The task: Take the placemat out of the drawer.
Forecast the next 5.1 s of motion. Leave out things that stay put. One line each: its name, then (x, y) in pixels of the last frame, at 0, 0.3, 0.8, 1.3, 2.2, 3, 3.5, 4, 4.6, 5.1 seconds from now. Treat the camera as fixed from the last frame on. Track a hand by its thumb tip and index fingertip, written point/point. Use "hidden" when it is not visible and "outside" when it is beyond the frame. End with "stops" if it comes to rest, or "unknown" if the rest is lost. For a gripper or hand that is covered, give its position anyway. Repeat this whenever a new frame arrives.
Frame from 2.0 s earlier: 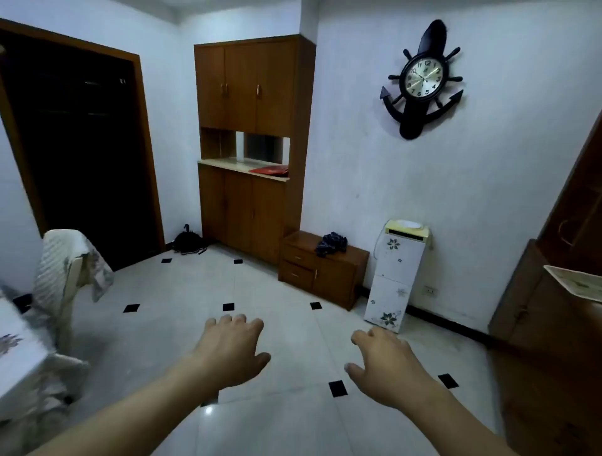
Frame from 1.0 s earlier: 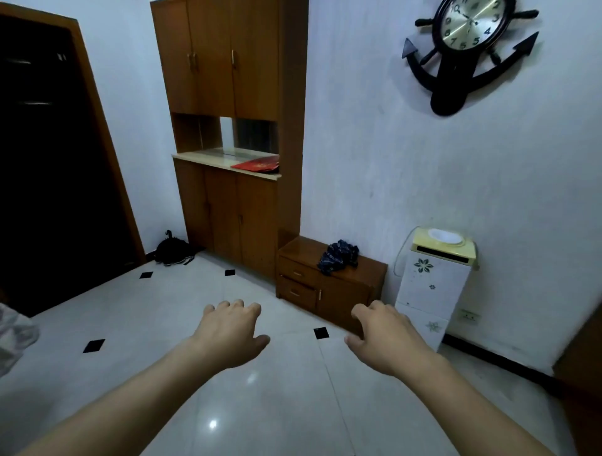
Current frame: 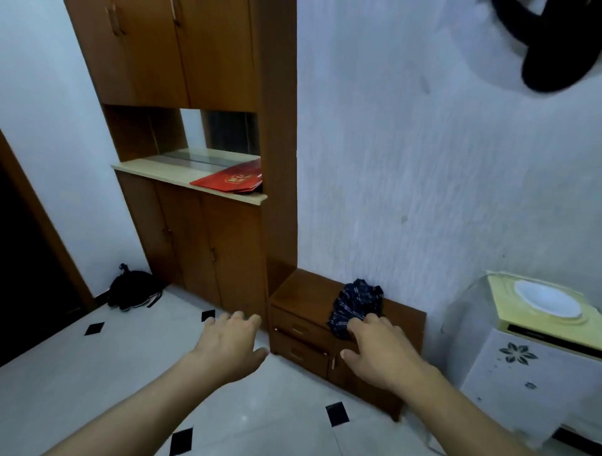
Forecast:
wooden drawer with white interior: (298, 330) (298, 330) (298, 330) (298, 330) (301, 328) (290, 344) stops
left hand: (270, 346)/(257, 322) (279, 287)/(268, 274) (264, 253)/(261, 247) (277, 261)/(277, 257) (293, 329)/(298, 325) (274, 353)/(282, 351) (275, 329)/(276, 325) (274, 336)/(267, 332) (272, 328)/(269, 330) (261, 317)/(263, 319)
right hand: (341, 346)/(348, 329) (324, 287)/(329, 277) (292, 256)/(300, 251) (297, 266)/(304, 266) (300, 328)/(302, 324) (282, 366)/(283, 358) (294, 338)/(291, 339) (298, 344)/(301, 346) (300, 341)/(301, 344) (301, 338)/(303, 348)

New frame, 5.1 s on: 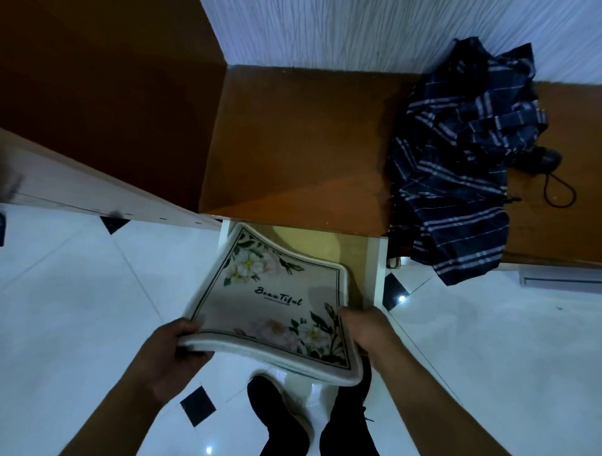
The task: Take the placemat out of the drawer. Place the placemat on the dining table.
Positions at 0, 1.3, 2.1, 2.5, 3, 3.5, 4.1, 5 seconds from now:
left hand: (206, 326)/(216, 317) outside unknown

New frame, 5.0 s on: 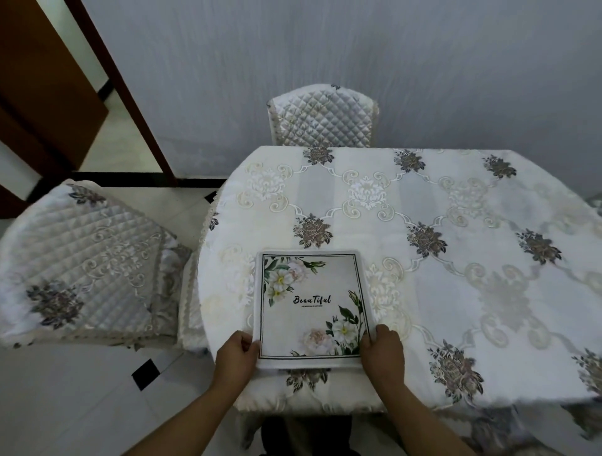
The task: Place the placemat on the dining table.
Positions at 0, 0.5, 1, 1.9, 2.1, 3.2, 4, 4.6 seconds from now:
white placemat with corner roses: (311, 307) (325, 316) (489, 357) (567, 335) (548, 327) (514, 322) (496, 321) (509, 321)
left hand: (257, 343)/(253, 347) (271, 348)/(267, 354) (411, 394)/(410, 409) (503, 370)/(504, 381) (494, 356)/(498, 367) (502, 356)/(479, 328) (461, 276)/(439, 256) (493, 340)/(462, 314)
right hand: (368, 338)/(373, 343) (388, 336)/(395, 350) (570, 375)/(581, 395) outside outside (546, 341)/(533, 318) (514, 277)/(506, 258) (542, 336)/(532, 317)

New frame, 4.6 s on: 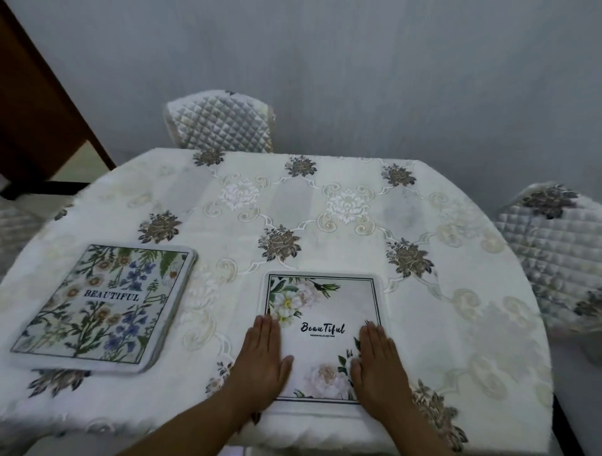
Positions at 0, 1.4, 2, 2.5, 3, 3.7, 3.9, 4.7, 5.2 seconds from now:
wildflower BEAUTIFUL placemat: (109, 302) (109, 302) (111, 302) (88, 295) (97, 362) hidden hidden outside outside
left hand: (289, 355)/(273, 324) outside (16, 321)/(11, 321) (0, 283)/outside outside unknown
right hand: (356, 356)/(365, 335) (80, 349)/(101, 341) (116, 326)/(147, 320) (104, 312)/(99, 325) outside unknown

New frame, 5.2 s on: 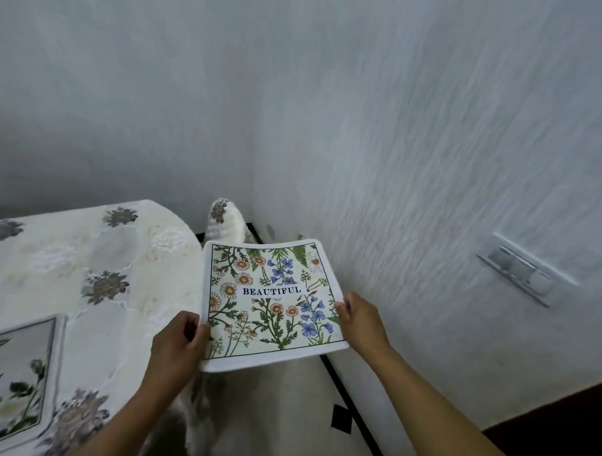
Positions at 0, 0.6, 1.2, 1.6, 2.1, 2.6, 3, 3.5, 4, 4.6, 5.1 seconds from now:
wildflower BEAUTIFUL placemat: (272, 299) (227, 214) (147, 219) (143, 247) (148, 255) (149, 259) (150, 266) (153, 271) (152, 261) (98, 277) (98, 277)
left hand: (207, 322)/(206, 332) (188, 243)/(191, 248) (148, 247)/(153, 248) (157, 271)/(163, 268) (172, 278)/(178, 278) (173, 261)/(153, 270) (129, 267)/(108, 278) (117, 284)/(93, 302) (195, 270)/(171, 285) (210, 312)/(204, 315) outside
right hand: (337, 303)/(345, 314) (268, 210)/(275, 215) (167, 192)/(177, 193) (152, 223)/(160, 220) (161, 230)/(165, 228) (173, 249)/(153, 252) (134, 256)/(113, 262) (112, 235)/(94, 242) (176, 225)/(171, 233) (176, 259)/(171, 257) (203, 408)/(185, 419)

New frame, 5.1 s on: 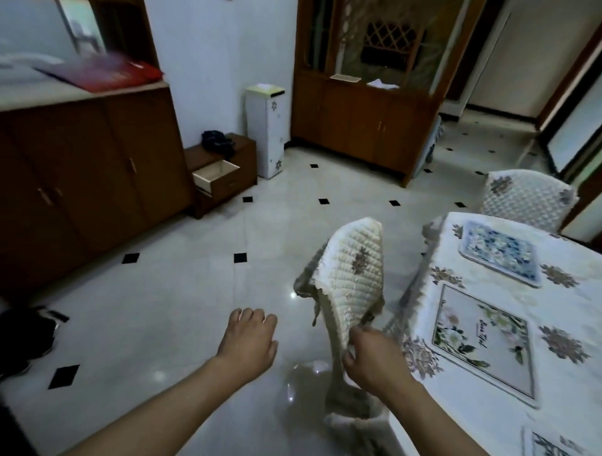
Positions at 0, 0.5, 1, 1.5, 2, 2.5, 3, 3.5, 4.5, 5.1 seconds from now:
blue floral placemat: (499, 251) (499, 251) (499, 251) (499, 251) (499, 251) (499, 251) (491, 249) (490, 250) (509, 167) (519, 152)
left hand: (274, 344)/(268, 332) (235, 242)/(230, 239) (243, 181)/(241, 178) (307, 156)/(307, 154) (375, 156)/(377, 155) (455, 178)/(460, 178) (483, 217)/(485, 215) (490, 218)/(489, 215) (496, 141)/(493, 140) (505, 131)/(502, 131)
right hand: (342, 348)/(347, 341) (283, 240)/(289, 241) (279, 185)/(284, 185) (336, 168)/(339, 168) (396, 169)/(399, 171) (449, 200)/(450, 204) (480, 244)/(484, 250) (487, 252)/(484, 255) (519, 161)/(514, 162) (537, 148)/(534, 149)

